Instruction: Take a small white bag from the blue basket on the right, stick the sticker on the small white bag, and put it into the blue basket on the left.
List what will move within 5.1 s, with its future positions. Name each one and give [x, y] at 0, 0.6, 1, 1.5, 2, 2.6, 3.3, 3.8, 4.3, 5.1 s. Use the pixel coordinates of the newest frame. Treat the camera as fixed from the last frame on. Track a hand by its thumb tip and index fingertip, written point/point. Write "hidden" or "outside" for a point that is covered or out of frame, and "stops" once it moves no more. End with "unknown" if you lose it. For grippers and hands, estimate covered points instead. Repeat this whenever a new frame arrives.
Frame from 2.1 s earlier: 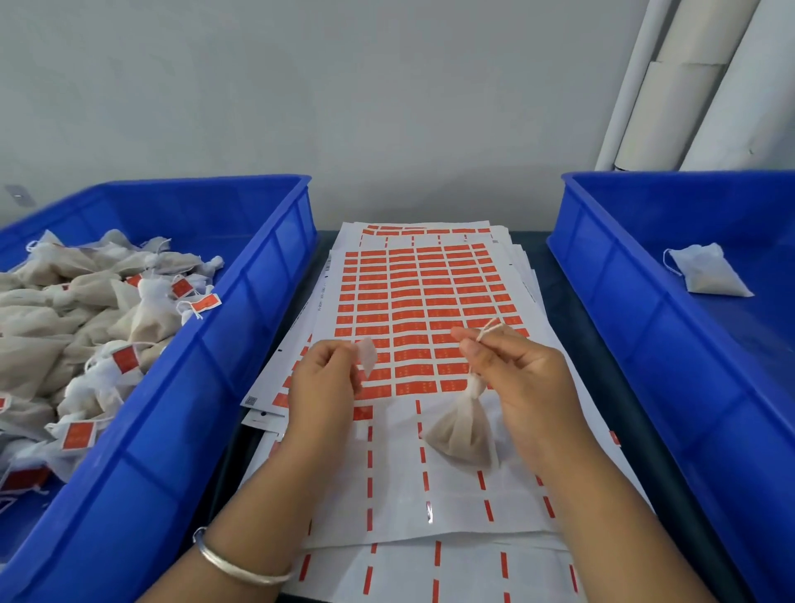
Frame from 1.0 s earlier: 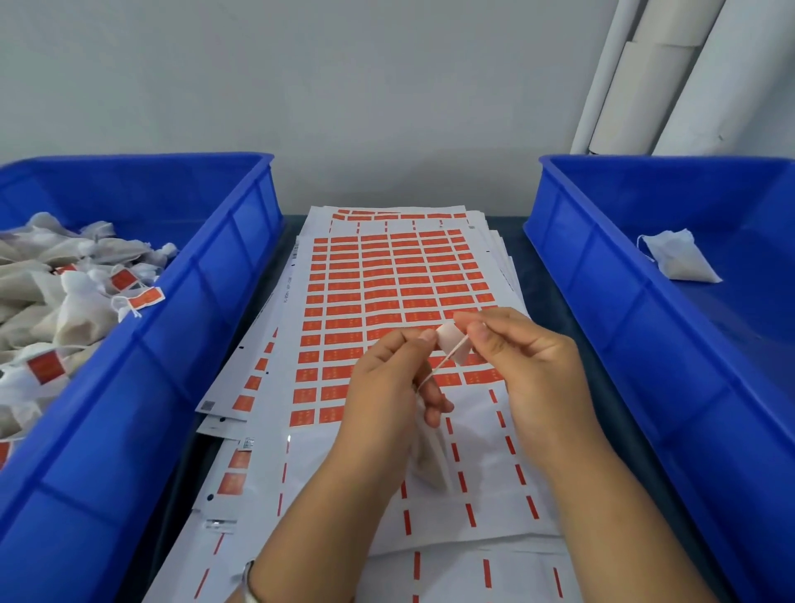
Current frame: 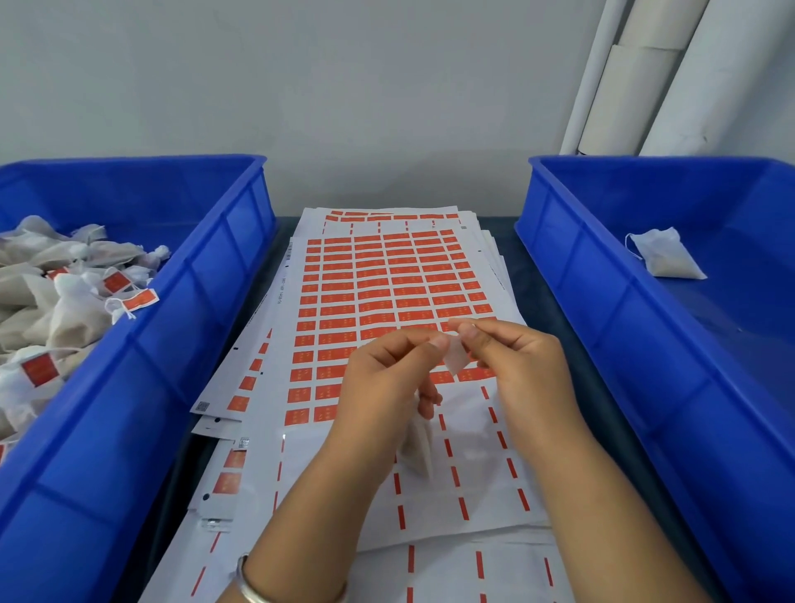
small white drawstring bag: [417, 444] [421, 455] [421, 453] [429, 436] [430, 425] [215, 263] hidden hidden hidden hidden
small white drawstring bag: hidden hidden hidden hidden hidden hidden hidden hidden outside [774, 443]
red sticker with white back: [455, 353] [465, 360] [465, 357] [449, 335] [471, 327] hidden hidden hidden hidden hidden
left hand: [440, 331]/[453, 337] [453, 345]/[471, 349] [460, 341]/[455, 325] [441, 332]/[446, 335] [459, 354]/[460, 357] [170, 150]/[164, 146] outside [335, 349]/[357, 324] [523, 477]/[502, 410] [524, 479]/[505, 413]
right hand: [459, 320]/[454, 322] [464, 321]/[454, 312] [458, 320]/[446, 311] [443, 334]/[455, 296] [471, 320]/[472, 291] [425, 363]/[402, 358] [389, 416]/[375, 405] [371, 409]/[363, 386] outside [730, 392]/[716, 369]

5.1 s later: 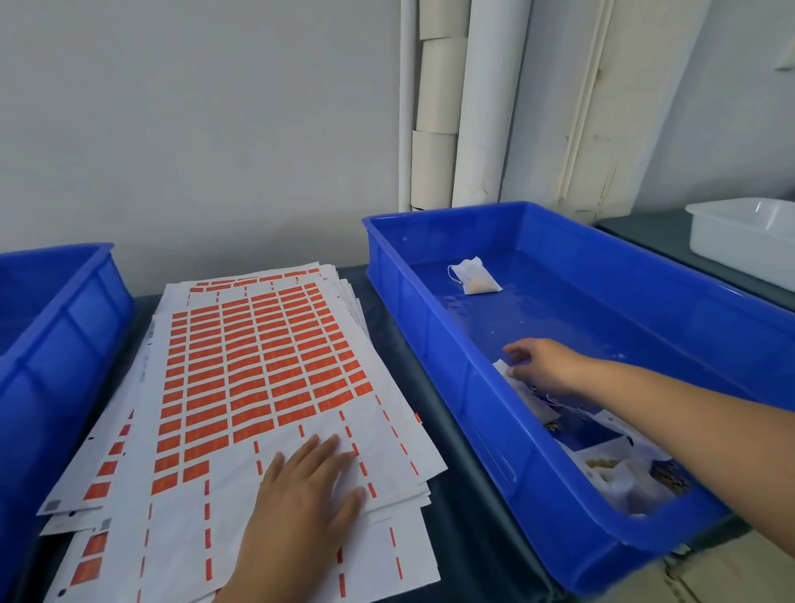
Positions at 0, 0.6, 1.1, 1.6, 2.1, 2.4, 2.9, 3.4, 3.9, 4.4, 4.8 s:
small white drawstring bag: [528, 394] [511, 268] [283, 369] [286, 393] [289, 404] [288, 411] [291, 429] [313, 387] [282, 426] [283, 424] [287, 413]
left hand: [372, 473]/[357, 426] [374, 471]/[359, 430] [234, 336]/[252, 328] [259, 393]/[258, 386] [254, 402]/[267, 392] [212, 382]/[210, 374] [197, 381]/[192, 374] [288, 414]/[284, 418] [273, 402]/[281, 403] [269, 399]/[277, 404] [269, 405]/[279, 412]
right hand: [505, 367]/[500, 354] [528, 238]/[519, 250] [315, 313]/[303, 325] [302, 358]/[301, 362] [258, 404]/[260, 393] [258, 406]/[267, 407] [262, 419]/[258, 450] [297, 380]/[289, 374] [261, 437]/[254, 440] [267, 424]/[265, 402] [267, 401]/[269, 402]

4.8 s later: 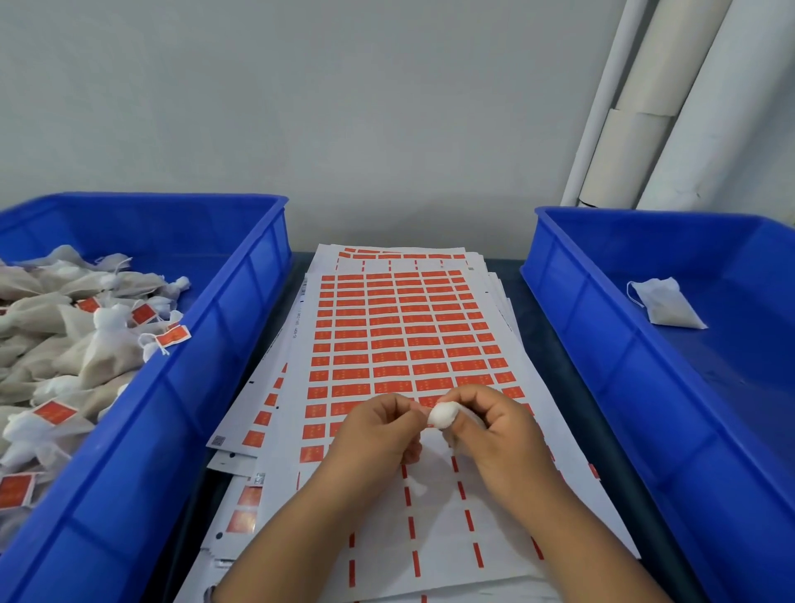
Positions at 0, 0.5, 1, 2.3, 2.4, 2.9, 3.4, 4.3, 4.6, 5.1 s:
small white drawstring bag: [452, 425] [456, 431] [449, 441] [449, 435] [448, 437] [444, 484] [423, 482] [395, 487] stops
red sticker with white back: hidden hidden hidden hidden hidden hidden [355, 438] [355, 438] [354, 455] [355, 452]
left hand: [422, 404]/[433, 416] [448, 402]/[432, 386] [438, 405]/[436, 399] [406, 385]/[418, 395] [400, 380]/[420, 393] [356, 352]/[378, 356] [385, 351]/[398, 357] [368, 460]/[338, 400] [369, 459]/[361, 428] [368, 460]/[363, 426]
right hand: [429, 403]/[432, 406] [447, 405]/[431, 394] [438, 406]/[406, 397] [435, 406]/[421, 388] [433, 407]/[419, 387] [406, 464]/[395, 426] [419, 419]/[388, 403] [392, 412]/[372, 410] [394, 415]/[373, 418] [394, 416]/[375, 418]

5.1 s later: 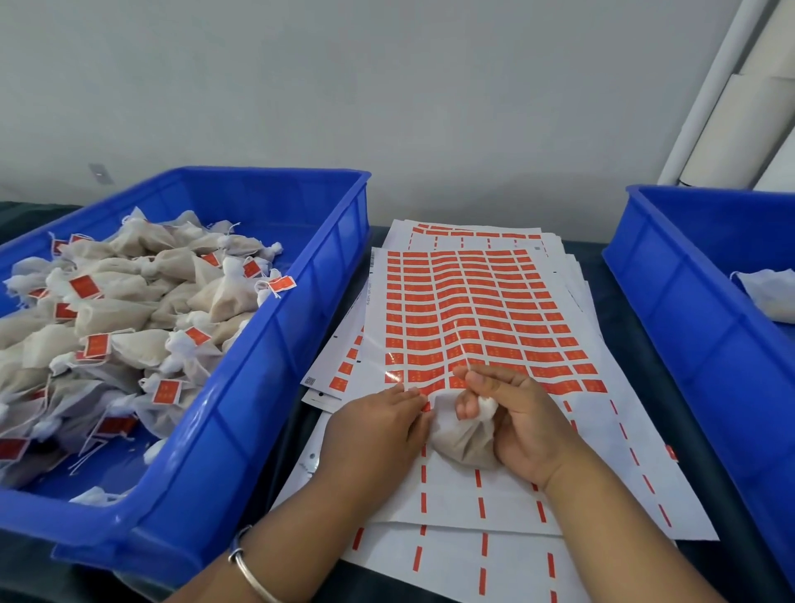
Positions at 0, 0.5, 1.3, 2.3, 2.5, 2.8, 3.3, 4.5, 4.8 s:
small white drawstring bag: [467, 439] [465, 439] [472, 435] [496, 438] [495, 438] [495, 444] [497, 441] stops
red sticker with white back: [425, 405] [424, 409] [393, 390] [506, 329] [517, 337] [525, 344] [534, 344] [529, 342] [526, 345]
left hand: [438, 412]/[433, 384] [432, 414]/[430, 397] [389, 373]/[393, 381] [483, 313]/[504, 324] [492, 319]/[510, 330] [497, 322]/[516, 329] [513, 322]/[532, 331] [518, 329]/[519, 319] [516, 327]/[523, 330]
right hand: [467, 373]/[450, 372] [468, 374]/[450, 374] [483, 358]/[465, 357] [533, 330]/[523, 325] [531, 323]/[528, 318] [537, 323]/[534, 329] [543, 322]/[543, 323] [522, 334]/[533, 313] [518, 334]/[534, 311]

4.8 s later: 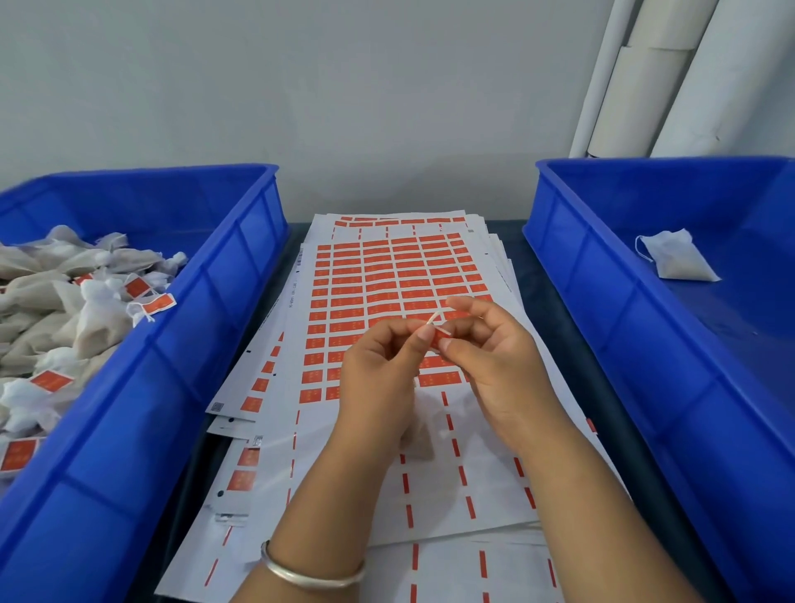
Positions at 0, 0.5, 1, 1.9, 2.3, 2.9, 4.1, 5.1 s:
small white drawstring bag: [417, 440] [422, 438] [363, 379] [151, 284] [111, 273] hidden hidden hidden
small white drawstring bag: hidden hidden hidden hidden hidden outside outside [406, 377]
red sticker with white back: [441, 337] [454, 331] [383, 353] hidden hidden hidden hidden hidden
left hand: [429, 320]/[437, 321] [446, 373]/[433, 375] [352, 341]/[350, 334] [137, 267]/[135, 267] [313, 252]/[315, 269] [508, 419]/[485, 372] [506, 415]/[480, 370] [399, 337]/[404, 334]
right hand: [433, 326]/[446, 300] [458, 314]/[465, 292] [388, 363]/[385, 343] [382, 392]/[370, 389] [363, 413]/[347, 407] outside/[782, 340] outside [402, 344]/[394, 324]

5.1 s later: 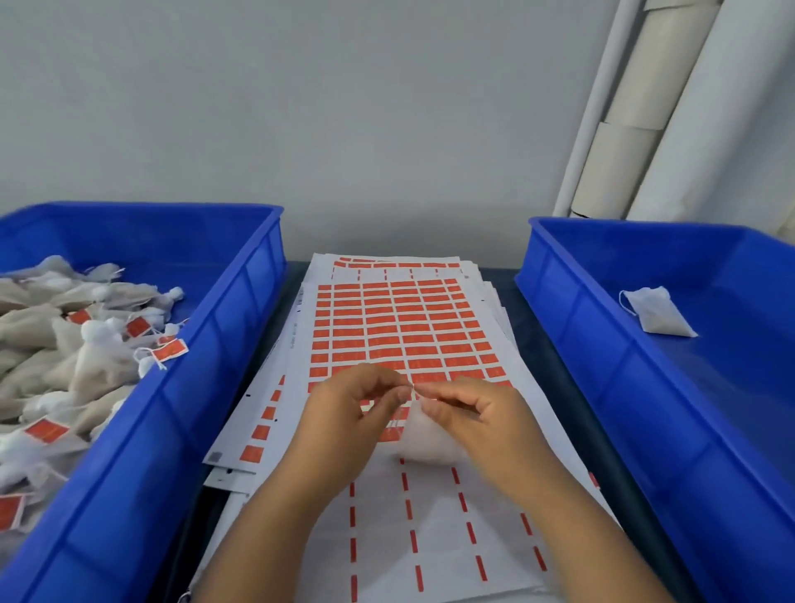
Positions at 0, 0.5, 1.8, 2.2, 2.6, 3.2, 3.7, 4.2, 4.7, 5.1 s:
small white drawstring bag: [430, 438] [431, 454] [460, 409] [439, 447] [442, 437] [444, 421] [446, 415] [440, 422] [449, 425] [450, 424]
left hand: [409, 388]/[416, 387] [375, 369]/[380, 366] [443, 440]/[448, 444] [430, 398]/[437, 403] [420, 392]/[429, 402] [412, 389]/[419, 395] [444, 398]/[437, 394] [417, 382]/[429, 396] [414, 382]/[418, 383] [431, 394]/[439, 393]
right hand: [415, 397]/[406, 377] [420, 410]/[412, 428] [437, 402]/[439, 410] [413, 443]/[404, 426] [417, 423]/[431, 420] [424, 401]/[425, 401] [443, 388]/[426, 388] [432, 393]/[431, 392] [435, 398]/[419, 388] [436, 397]/[422, 385]

